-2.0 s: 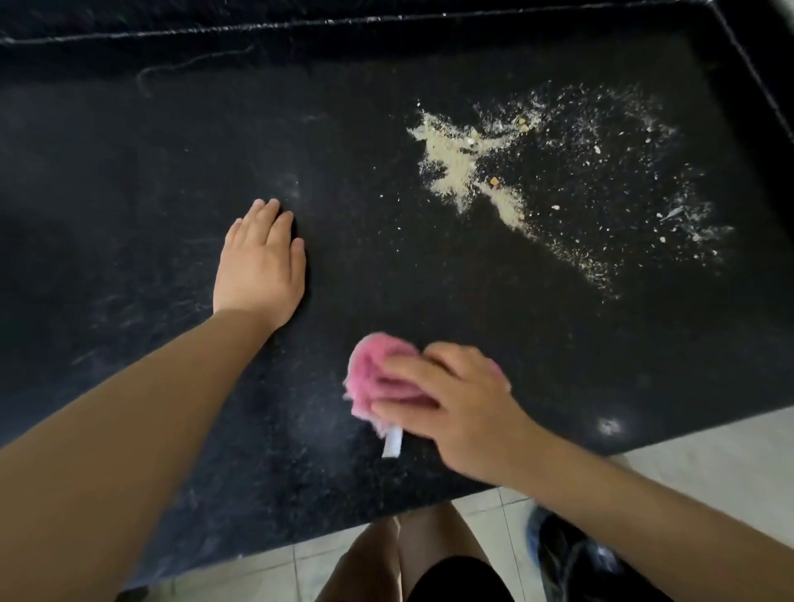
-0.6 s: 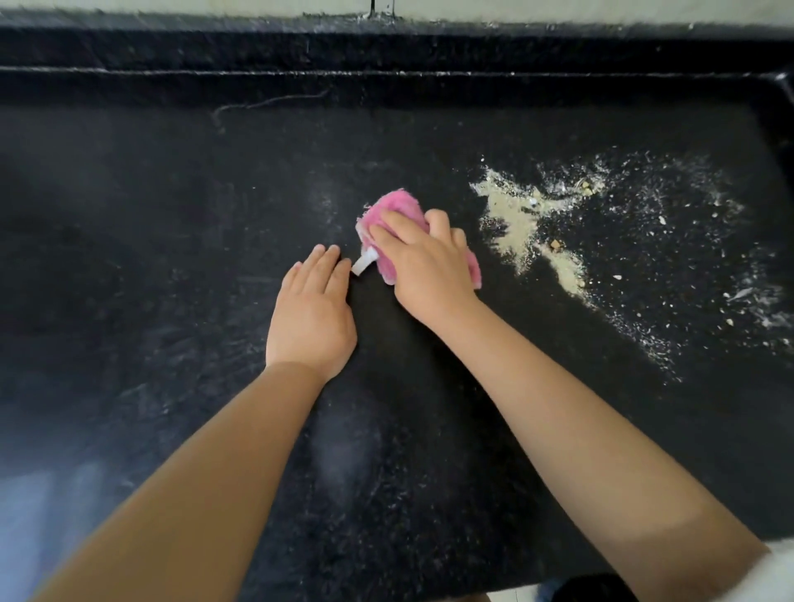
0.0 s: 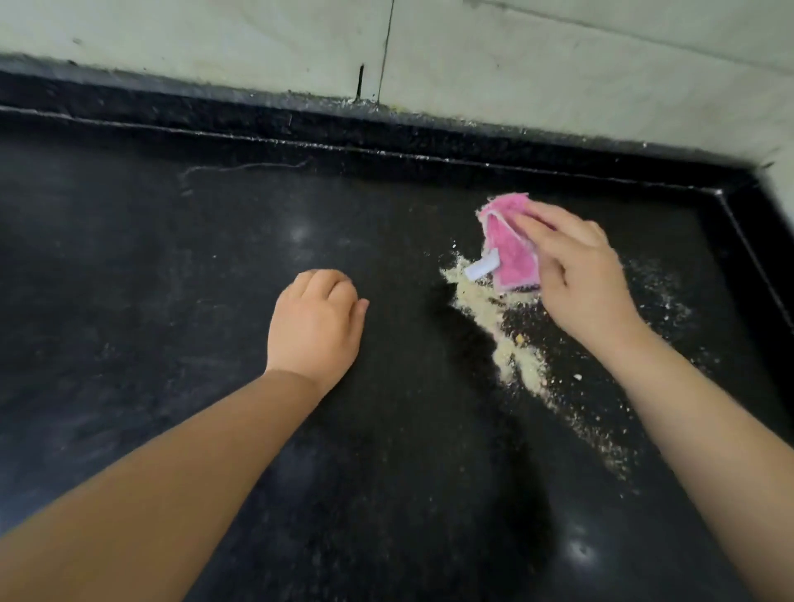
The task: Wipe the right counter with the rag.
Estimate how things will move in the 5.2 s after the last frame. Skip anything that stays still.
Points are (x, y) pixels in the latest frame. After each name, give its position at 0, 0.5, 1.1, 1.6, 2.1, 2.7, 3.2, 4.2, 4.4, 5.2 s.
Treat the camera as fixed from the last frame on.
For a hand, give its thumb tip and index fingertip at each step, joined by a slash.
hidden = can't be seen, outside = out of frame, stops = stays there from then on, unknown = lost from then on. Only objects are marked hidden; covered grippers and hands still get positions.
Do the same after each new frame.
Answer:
pink rag: (511, 242) (461, 183) (491, 273) (471, 313) (441, 301) (576, 276) (542, 211) (540, 329) (588, 205) (626, 227)
pile of pale crumbs: (499, 320) (499, 320) (516, 342) (524, 384) (526, 391) (526, 391) (526, 391) (543, 401) (555, 378) (555, 378)
left hand: (354, 302)/(340, 313) (394, 259)/(370, 225) (390, 257)/(367, 218) (386, 258)/(365, 221) (384, 260)/(362, 223) (387, 265)/(365, 227) (465, 246)/(451, 209) (478, 250)/(444, 221) (481, 252)/(443, 226) (469, 246)/(448, 214)
right hand: (545, 249)/(512, 211) (463, 201)/(443, 174) (520, 265)/(474, 261) (492, 330)/(456, 319) (462, 302)/(420, 299) (609, 284)/(572, 257) (549, 231)/(526, 198) (556, 332)/(516, 305) (615, 209)/(584, 182) (649, 234)/(625, 208)

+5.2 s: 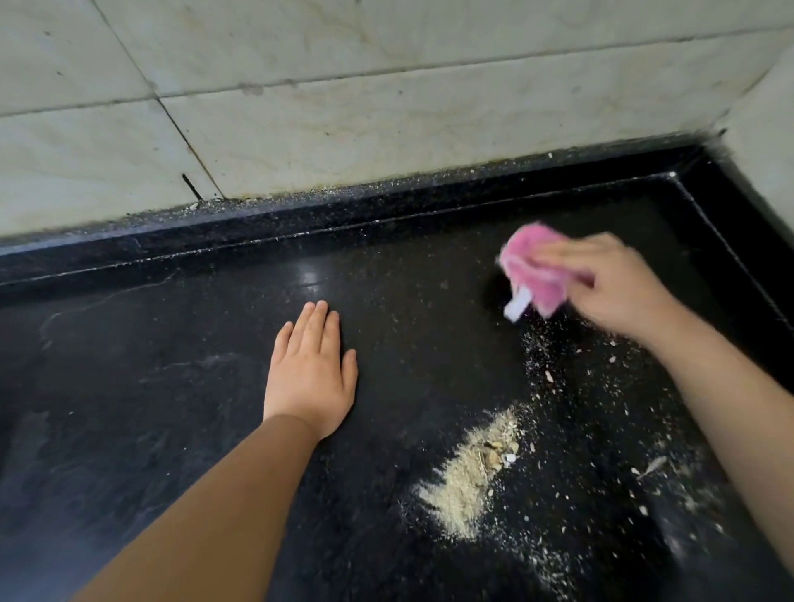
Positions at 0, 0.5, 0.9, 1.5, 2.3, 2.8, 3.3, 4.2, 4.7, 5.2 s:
pink rag: (537, 267) (496, 390) (663, 251) (672, 336) (777, 385) (653, 504) (757, 533) (609, 396) (597, 339) (515, 523)
pile of pale crumbs: (471, 477) (465, 491) (482, 477) (482, 477) (482, 477) (482, 477) (482, 477) (482, 477) (482, 477) (462, 507)
left hand: (350, 335)/(331, 298) (352, 349)/(338, 306) (468, 326)/(472, 281) (468, 333)/(468, 293) (473, 332)/(472, 290) (429, 388)/(420, 383) (340, 501)/(333, 447) (326, 542)/(324, 459) (331, 545)/(319, 464) (331, 544)/(318, 460)
right hand: (565, 270)/(530, 246) (515, 400)/(481, 368) (659, 255)/(649, 239) (693, 347)/(663, 317) outside/(749, 371) (627, 536)/(625, 489) (725, 564)/(739, 516) (608, 435)/(586, 395) (618, 368)/(585, 348) (528, 569)/(496, 533)

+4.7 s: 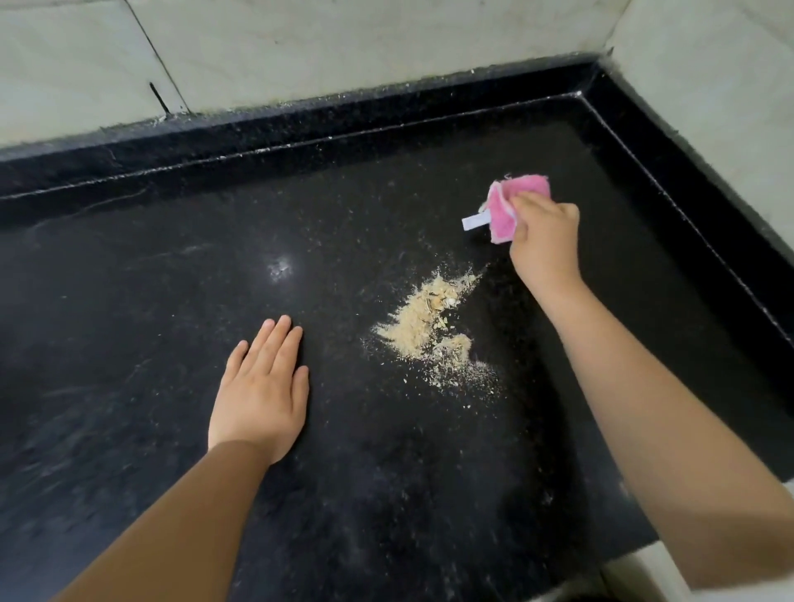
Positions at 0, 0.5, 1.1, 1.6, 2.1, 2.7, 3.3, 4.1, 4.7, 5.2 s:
pink rag: (514, 205) (454, 343) (403, 241) (409, 346) (361, 332) (433, 356) (510, 270) (433, 298) (363, 371) (513, 385)
pile of pale crumbs: (426, 321) (412, 337) (421, 384) (436, 446) stops
right hand: (530, 224)/(506, 217) (467, 376)/(440, 353) (419, 256)/(393, 255) (443, 357)/(409, 348) (399, 351)/(361, 356) (476, 368)/(444, 355) (526, 296)/(507, 276) (451, 329)/(423, 316) (400, 383)/(385, 402) (537, 410)/(507, 393)

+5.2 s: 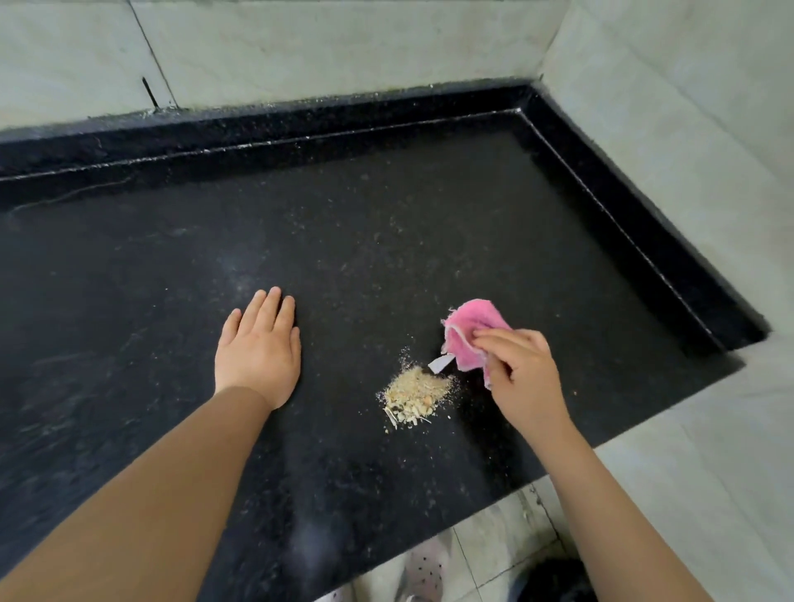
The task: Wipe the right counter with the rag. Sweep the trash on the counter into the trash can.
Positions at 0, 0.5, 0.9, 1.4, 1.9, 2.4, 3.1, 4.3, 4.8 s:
pink rag: (475, 334) (495, 368) (500, 376) (500, 376) (500, 376) (500, 376) (500, 376) (417, 330) (492, 476)
trash can with black liner: (555, 582) (555, 582) (555, 582) outside outside (505, 576) (436, 534) (434, 528) (429, 515)
pile of pale crumbs: (416, 393) (416, 393) (416, 393) (416, 393) (416, 393) (416, 393) (416, 393) (416, 393) (408, 444)
left hand: (294, 320)/(285, 284) (402, 347)/(410, 324) (667, 490)/(641, 486) (587, 590)/(572, 574) outside/(540, 599) (494, 588)/(475, 572) outside outside outside
right hand: (495, 352)/(470, 342) (528, 382)/(512, 354) (716, 532)/(693, 501) outside outside outside (558, 500)/(553, 457) (430, 343)/(400, 318) (535, 489)/(484, 468)

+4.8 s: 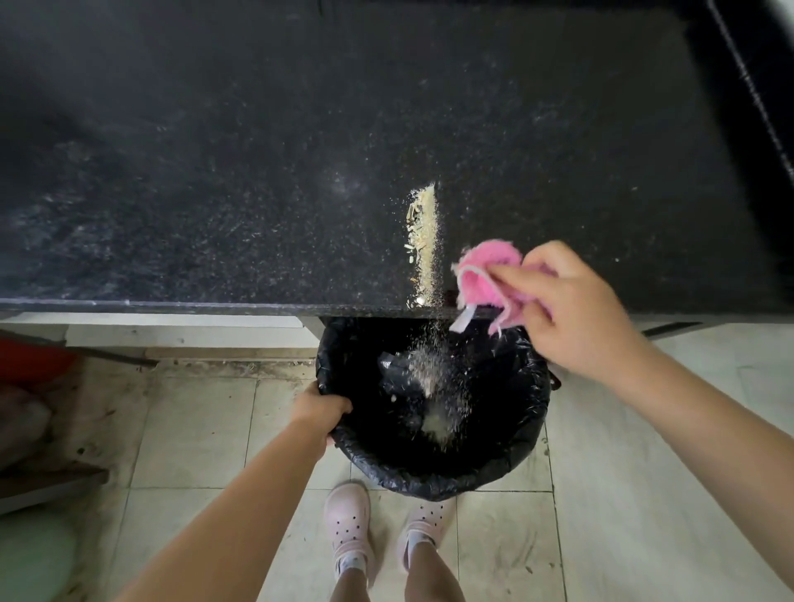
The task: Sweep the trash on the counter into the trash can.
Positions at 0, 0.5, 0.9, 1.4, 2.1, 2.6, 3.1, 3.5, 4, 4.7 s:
pink rag: (490, 282) (448, 124) (418, 203) (439, 300) (426, 390) (447, 430) (539, 345) (668, 256) (434, 256) (509, 139)
trash can with black liner: (433, 400) (420, 410) (419, 406) (413, 407) (405, 415) (395, 424) (412, 411) (422, 412) (408, 408) (392, 408)
pile of pale crumbs: (424, 242) (424, 241) (427, 259) (400, 446) stops
left hand: (346, 409)/(340, 388) (333, 417)/(329, 395) (329, 409)/(325, 387) (325, 410)/(324, 388) (326, 412)/(323, 390) (320, 420)/(321, 399) (334, 406)/(334, 388) (344, 404)/(344, 385) (328, 408)/(328, 384) (307, 409)/(306, 386)
right hand: (527, 297)/(485, 265) (461, 127)/(453, 115) (424, 208)/(423, 201) (469, 307)/(432, 299) (443, 397)/(430, 393) (449, 412)/(449, 415) (554, 325)/(557, 311) (677, 248)/(678, 259) (451, 273)/(434, 251) (525, 130)/(525, 121)

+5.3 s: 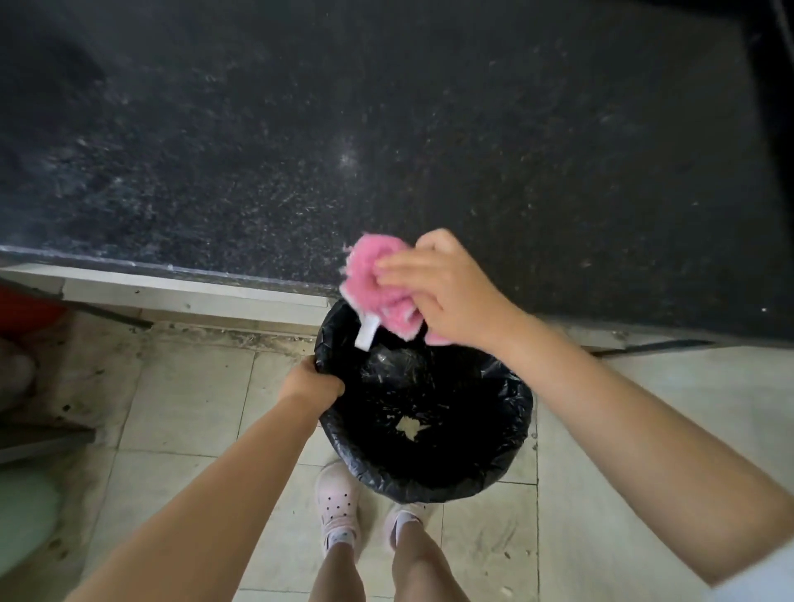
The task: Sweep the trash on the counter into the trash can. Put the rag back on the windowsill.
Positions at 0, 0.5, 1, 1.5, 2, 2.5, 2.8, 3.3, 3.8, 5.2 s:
pink rag: (382, 284) (473, 426) (519, 504) outside (780, 276) (657, 469) (641, 541) (568, 558) (574, 539) hidden
trash can with black liner: (424, 402) (403, 411) (461, 471) (592, 485) (630, 446) (596, 446) (565, 496) (534, 512) (540, 523) hidden
left hand: (334, 389)/(332, 368) (330, 410)/(332, 388) (410, 447)/(410, 423) (519, 459)/(518, 440) (550, 423)/(550, 403) (536, 420)/(531, 401) (526, 467)/(520, 437) (495, 495)/(488, 474) (498, 495)/(485, 480) unknown
right hand: (399, 275)/(376, 281) (481, 418)/(472, 393) (535, 496)/(532, 487) outside (779, 297)/(745, 283) (683, 476)/(653, 448) (657, 546)/(663, 514) (580, 562)/(587, 537) (580, 534)/(588, 532) unknown

